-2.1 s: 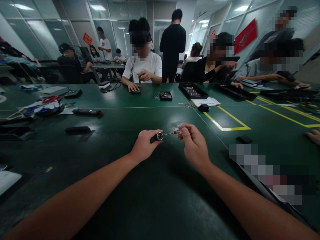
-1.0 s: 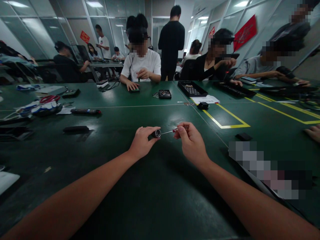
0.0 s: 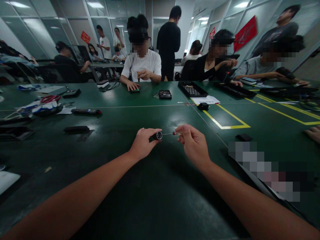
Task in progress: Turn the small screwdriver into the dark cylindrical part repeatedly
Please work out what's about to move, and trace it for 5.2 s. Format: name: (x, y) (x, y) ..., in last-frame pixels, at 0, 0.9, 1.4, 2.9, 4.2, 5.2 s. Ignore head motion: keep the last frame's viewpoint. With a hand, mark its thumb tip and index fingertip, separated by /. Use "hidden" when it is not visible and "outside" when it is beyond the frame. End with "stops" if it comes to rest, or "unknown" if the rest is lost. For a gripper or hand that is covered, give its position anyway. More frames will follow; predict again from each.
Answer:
small round metal insert: (159, 135) (158, 133) (157, 134) (159, 137) (158, 145) (155, 141)
left hand: (160, 139)/(162, 131) (159, 137)/(161, 128) (157, 138)/(160, 129) (158, 140)/(162, 132) (155, 137)/(157, 129) (157, 145)/(157, 144)
right hand: (182, 126)/(175, 131) (182, 123)/(178, 128) (184, 123)/(180, 127) (179, 127)/(177, 130) stops

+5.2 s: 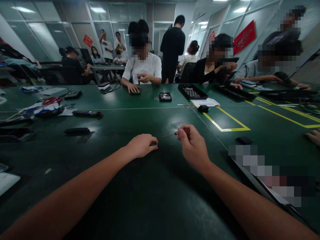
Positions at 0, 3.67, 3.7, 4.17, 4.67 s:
small red-handled screwdriver: (176, 133) (171, 138) stops
dark cylindrical body: (151, 143) (28, 137) (28, 137) hidden hidden
left hand: (157, 147)/(157, 146) (24, 137)/(28, 133) (25, 137)/(28, 133) unknown
right hand: (179, 130)/(177, 132) (172, 134)/(171, 137) (172, 134)/(171, 137) (173, 133)/(172, 136) (174, 132)/(173, 135)

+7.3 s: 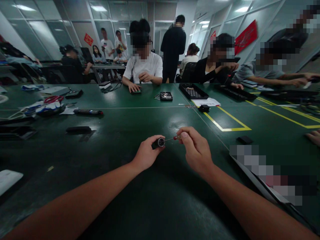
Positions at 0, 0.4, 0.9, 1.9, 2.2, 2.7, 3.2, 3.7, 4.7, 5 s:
small red-handled screwdriver: (175, 138) (175, 139) (175, 141) (181, 133) (181, 131) (172, 138) stops
dark cylindrical body: (158, 143) (157, 142) (158, 143) (158, 140) (157, 140) (155, 140) stops
small round metal insert: (162, 142) (160, 142) (161, 142) (162, 139) (160, 139) (158, 139) stops
left hand: (163, 147)/(165, 138) (163, 146)/(165, 138) (163, 146)/(165, 138) (163, 144)/(166, 136) (162, 144)/(164, 136) (159, 142)/(161, 134) stops
right hand: (182, 133)/(176, 136) (181, 134)/(175, 135) (180, 133)/(175, 132) (186, 124)/(183, 130) (188, 124)/(184, 128) (173, 137)/(171, 136) (173, 136)/(172, 136) (172, 138)/(170, 137) stops

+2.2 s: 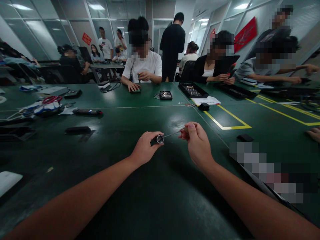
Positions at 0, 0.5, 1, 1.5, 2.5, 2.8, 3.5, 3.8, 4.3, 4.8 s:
small red-handled screwdriver: (181, 131) (172, 137) (172, 137) (172, 137) (171, 138) (172, 138) (172, 136) (173, 135) (173, 136) (177, 133)
right hand: (188, 123)/(184, 127) (173, 136)/(171, 136) (173, 135)/(172, 136) (172, 137)/(170, 136) (170, 138)/(169, 138) (171, 138)/(169, 137) (172, 136)/(171, 136) (175, 133)/(173, 133) (178, 130)/(173, 135) (183, 125)/(180, 130)

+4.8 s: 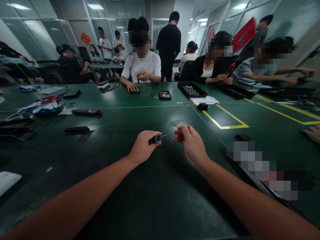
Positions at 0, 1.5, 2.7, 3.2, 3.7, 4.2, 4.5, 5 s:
dark cylindrical body: (155, 139) (153, 140) (154, 140) (155, 141) (155, 141) (154, 140) (149, 136) (152, 137)
left hand: (159, 142)/(162, 134) (158, 143)/(161, 135) (159, 143)/(161, 135) (160, 144)/(162, 137) (159, 143)/(162, 136) (158, 143)/(160, 135) (153, 139)/(155, 132) (155, 139)/(157, 134)
right hand: (182, 124)/(178, 129) (176, 129)/(174, 132) (178, 129)/(176, 131) (178, 129)/(175, 132) (177, 130)/(175, 132) (177, 129)/(176, 132) (177, 129)/(175, 131) (182, 125)/(180, 127)

